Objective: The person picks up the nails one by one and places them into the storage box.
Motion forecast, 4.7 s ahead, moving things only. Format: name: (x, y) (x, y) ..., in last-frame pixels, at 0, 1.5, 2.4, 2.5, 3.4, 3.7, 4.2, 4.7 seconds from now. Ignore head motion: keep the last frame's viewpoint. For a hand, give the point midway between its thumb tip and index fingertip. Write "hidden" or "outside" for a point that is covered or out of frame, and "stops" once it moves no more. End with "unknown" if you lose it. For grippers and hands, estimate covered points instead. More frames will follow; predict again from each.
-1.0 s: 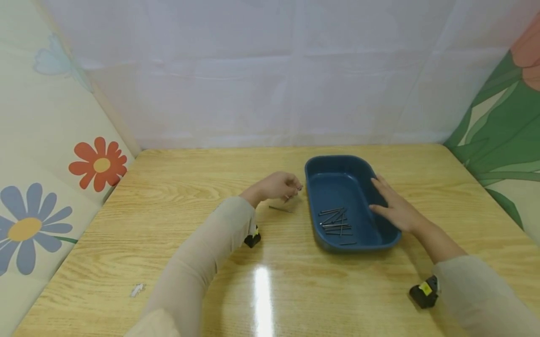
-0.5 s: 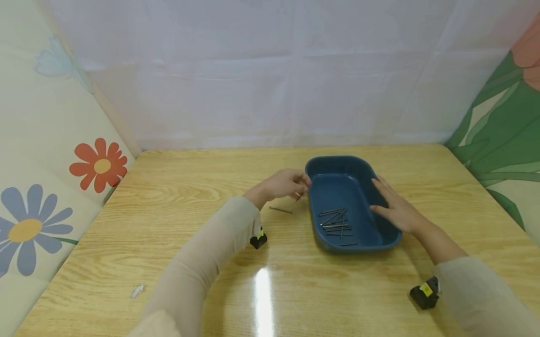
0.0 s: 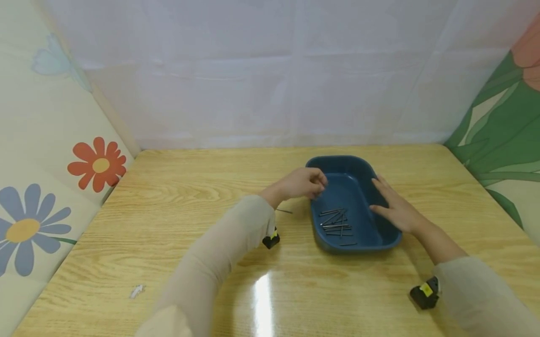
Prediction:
thin metal nail: (317, 195) (339, 200) hidden hidden (329, 207) stops
left hand: (330, 187) (343, 198) (340, 203) (340, 203) (352, 192) (351, 184) (332, 185) (308, 194)

